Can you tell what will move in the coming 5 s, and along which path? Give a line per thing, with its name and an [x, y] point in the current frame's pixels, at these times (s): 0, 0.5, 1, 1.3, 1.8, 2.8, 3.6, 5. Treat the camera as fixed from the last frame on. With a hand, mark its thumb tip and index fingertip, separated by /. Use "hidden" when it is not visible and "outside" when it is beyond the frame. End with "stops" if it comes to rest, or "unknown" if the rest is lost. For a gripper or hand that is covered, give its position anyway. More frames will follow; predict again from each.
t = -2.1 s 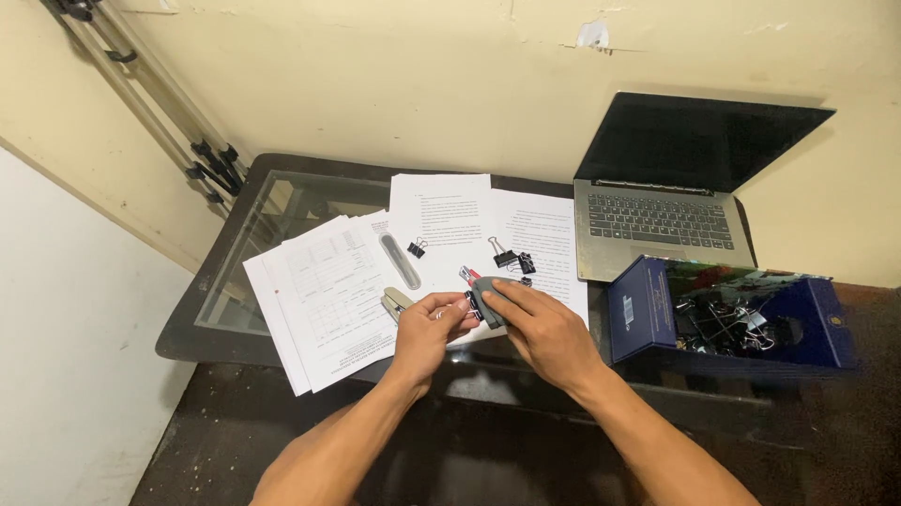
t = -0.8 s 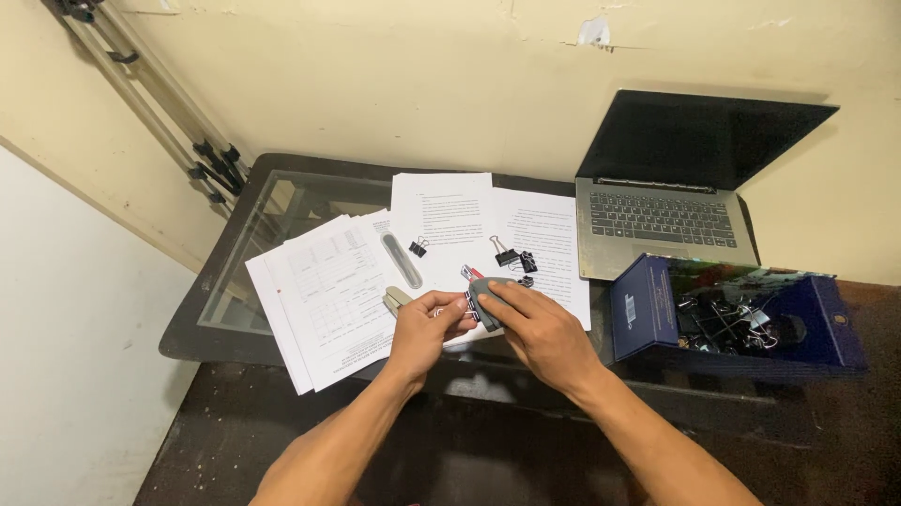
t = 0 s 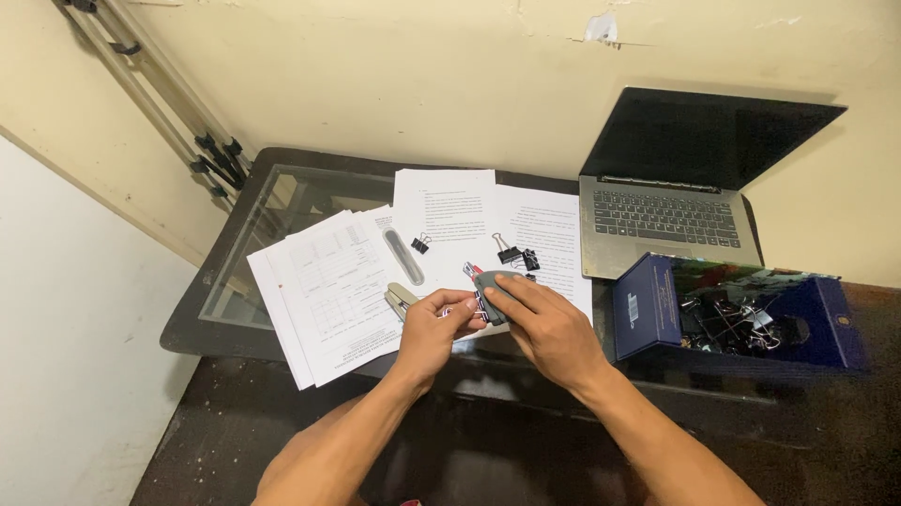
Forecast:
black binder clip: [481, 305] [481, 308] [477, 305] [465, 293] [470, 297] [469, 297] [483, 307] [469, 293]
left hand: [474, 302]/[476, 296] [473, 303]/[475, 297] [469, 300]/[470, 296] [453, 292]/[454, 286] [460, 295]/[462, 290] [458, 294]/[461, 288] [476, 304]/[477, 297] [461, 292]/[461, 285]

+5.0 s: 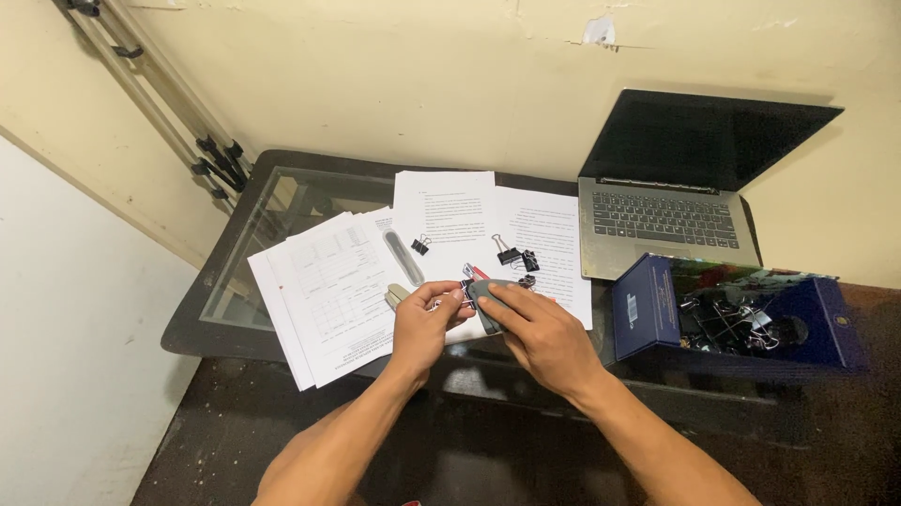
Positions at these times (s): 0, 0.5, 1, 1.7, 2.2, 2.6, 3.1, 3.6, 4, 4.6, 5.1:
gray cloth: [489, 301] [495, 296] [489, 301] [500, 296] [499, 299] [494, 300] [497, 300] [500, 299] [507, 296] [494, 302] [492, 303]
left hand: [460, 293]/[461, 285] [473, 303]/[475, 297] [464, 298]/[464, 292] [472, 301]/[474, 294] [468, 297]/[470, 291] [455, 288]/[456, 281] stops
right hand: [507, 327]/[480, 302] [511, 321]/[484, 294] [507, 326]/[479, 300] [511, 322]/[486, 289] [509, 323]/[485, 290] [509, 326]/[483, 293] [509, 324]/[484, 291] [510, 321]/[486, 290] [519, 316]/[498, 284] [510, 327]/[487, 296] [509, 329]/[483, 299]

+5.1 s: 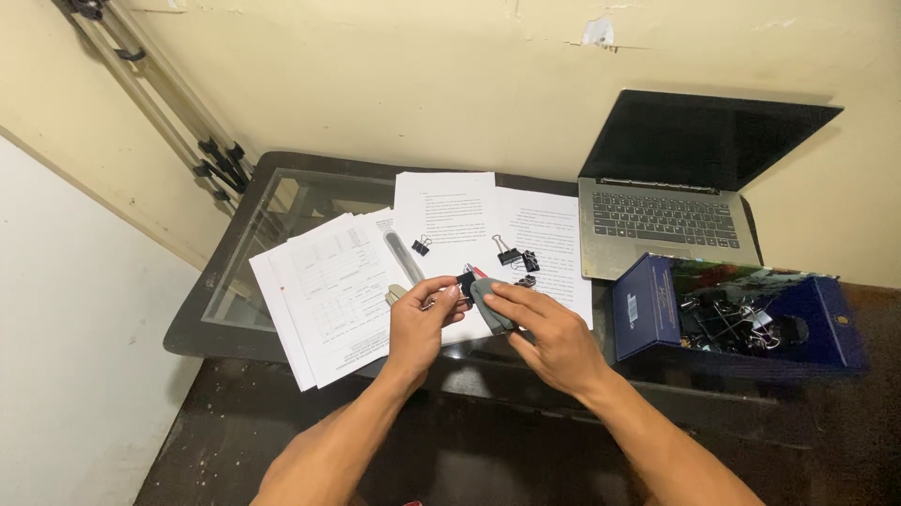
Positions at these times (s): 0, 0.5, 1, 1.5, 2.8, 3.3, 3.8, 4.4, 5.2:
black binder clip: [467, 285] [480, 297] [486, 298] [490, 304] [487, 305] [481, 293] [488, 295] [480, 288] [474, 296]
gray cloth: [491, 304] [513, 291] [508, 298] [508, 307] [507, 314] [505, 310] [512, 299] [501, 293] [495, 298]
left hand: [454, 290]/[456, 280] [462, 296]/[460, 274] [470, 299]/[474, 288] [480, 311]/[478, 299] [477, 312]/[477, 302] [470, 301]/[472, 290] [471, 303]/[477, 294] [464, 299]/[466, 282] [465, 299]/[463, 287]
right hand: [509, 329]/[482, 299] [528, 313]/[505, 284] [525, 318]/[500, 290] [518, 324]/[496, 296] [521, 329]/[498, 302] [520, 328]/[496, 300] [522, 321]/[504, 291] [515, 318]/[494, 289] [511, 325]/[485, 298]

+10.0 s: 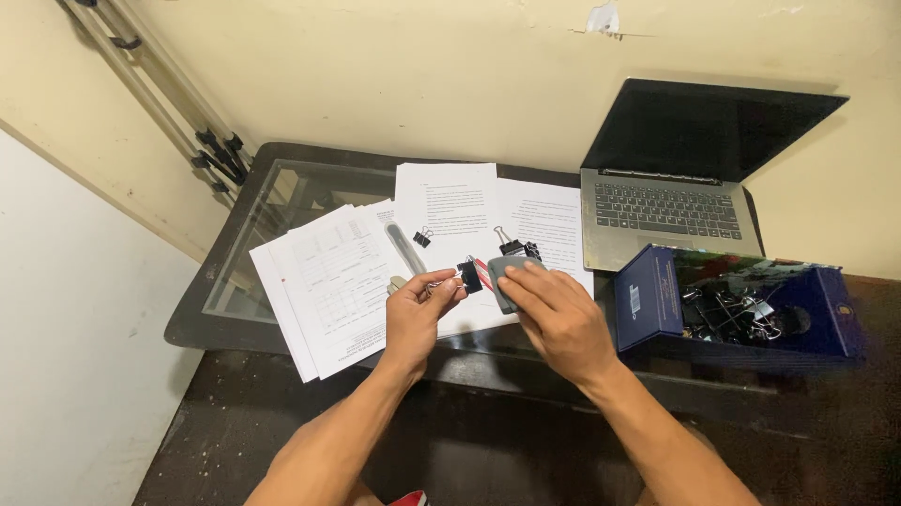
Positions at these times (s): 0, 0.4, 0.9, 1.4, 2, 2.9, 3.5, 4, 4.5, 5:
black binder clip: [469, 277] [471, 278] [477, 290] [481, 296] [462, 278] [506, 296] [515, 297] [497, 293] [489, 298] [499, 301]
gray cloth: [511, 278] [498, 287] [506, 280] [506, 282] [496, 297] [560, 269] stops
left hand: [453, 283]/[453, 271] [459, 286]/[459, 273] [467, 294]/[466, 280] [473, 299]/[470, 285] [451, 284]/[449, 272] [483, 304]/[488, 291] [474, 296]/[487, 291] [476, 303]/[473, 298] [464, 290]/[470, 283] [487, 303]/[487, 292]
right hand: [517, 303]/[496, 280] [509, 307]/[482, 293] [510, 301]/[484, 286] [512, 302]/[486, 288] [507, 320]/[480, 305] [509, 313]/[503, 275] [516, 317]/[511, 280] [513, 315]/[510, 281] [523, 304]/[514, 294] [517, 303]/[513, 294]

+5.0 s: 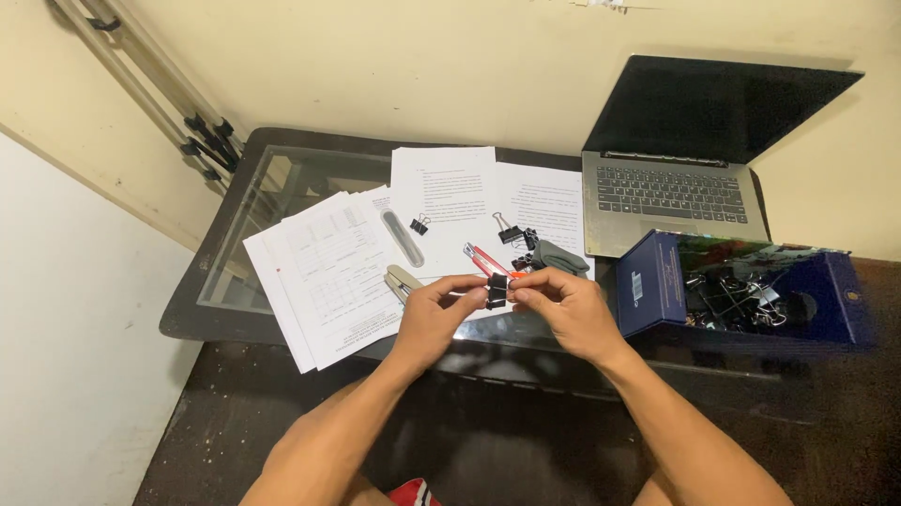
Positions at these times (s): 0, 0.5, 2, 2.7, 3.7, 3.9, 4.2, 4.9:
black binder clip: [497, 291] [493, 298] [492, 287] [492, 286] [496, 292] [503, 289] [554, 283] [746, 268]
left hand: [484, 294]/[485, 282] [485, 304]/[481, 287] [485, 303]/[484, 286] [482, 299]/[486, 285] [483, 302]/[487, 289] [465, 287]/[473, 280] [475, 298]/[480, 294] [466, 301]/[468, 295]
right hand: [516, 294]/[511, 284] [508, 314]/[507, 276] [512, 307]/[514, 275] [514, 312]/[515, 268] [515, 313]/[514, 280] [521, 310]/[519, 278] [557, 309]/[564, 273] [729, 283]/[765, 256]

